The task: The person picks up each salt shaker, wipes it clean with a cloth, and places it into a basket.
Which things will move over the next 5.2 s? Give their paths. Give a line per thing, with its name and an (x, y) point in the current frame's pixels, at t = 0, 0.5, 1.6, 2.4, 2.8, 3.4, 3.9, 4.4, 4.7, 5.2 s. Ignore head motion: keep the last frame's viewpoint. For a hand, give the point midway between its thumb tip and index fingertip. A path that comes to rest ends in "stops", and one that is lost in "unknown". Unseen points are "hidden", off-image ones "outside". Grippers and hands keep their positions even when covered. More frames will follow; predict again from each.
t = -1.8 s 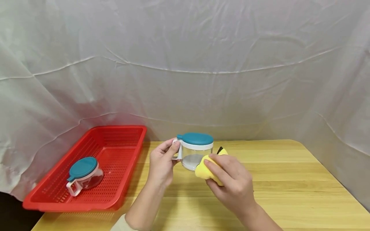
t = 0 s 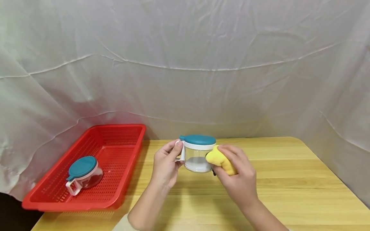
glass salt jar with teal lid: (199, 153) (200, 155) (198, 152) (203, 153) (203, 150) (202, 148) (201, 147) (205, 151) (206, 154) (207, 156)
yellow cloth with black trim: (220, 160) (215, 163) (220, 163) (225, 160) (224, 160) (216, 162) (216, 163) (233, 158) stops
left hand: (184, 142) (185, 143) (182, 141) (187, 145) (188, 145) (186, 144) (185, 144) (188, 145) (190, 147) (191, 149)
right hand: (217, 156) (212, 162) (216, 160) (222, 156) (221, 156) (213, 161) (213, 161) (226, 149) (230, 146) (229, 147)

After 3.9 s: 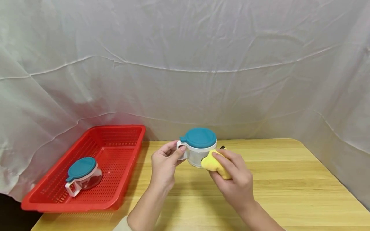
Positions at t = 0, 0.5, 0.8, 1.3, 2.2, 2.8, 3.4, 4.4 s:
glass salt jar with teal lid: (201, 148) (204, 152) (206, 155) (207, 157) (206, 154) (202, 167) (206, 175) (199, 168)
yellow cloth with black trim: (216, 164) (233, 159) (234, 159) (235, 158) (231, 154) (217, 164) (226, 157) (214, 162)
left hand: (185, 145) (188, 145) (190, 148) (191, 150) (195, 151) (202, 163) (199, 163) (195, 156)
right hand: (213, 161) (226, 150) (229, 147) (229, 148) (225, 150) (212, 161) (218, 154) (210, 160)

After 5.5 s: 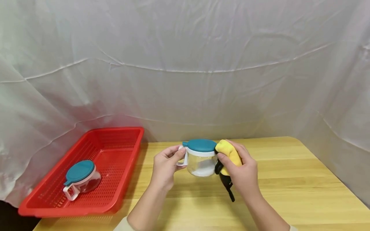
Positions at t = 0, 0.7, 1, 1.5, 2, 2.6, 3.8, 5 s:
glass salt jar with teal lid: (202, 157) (208, 163) (202, 157) (204, 148) (203, 144) (197, 141) (199, 147) (185, 151)
yellow cloth with black trim: (228, 160) (231, 162) (224, 168) (218, 174) (221, 168) (205, 180) (217, 162) (230, 165)
left hand: (187, 149) (193, 153) (185, 146) (188, 147) (190, 148) (184, 146) (185, 146) (169, 145)
right hand: (222, 149) (228, 145) (225, 147) (227, 149) (224, 154) (203, 168) (214, 159) (225, 160)

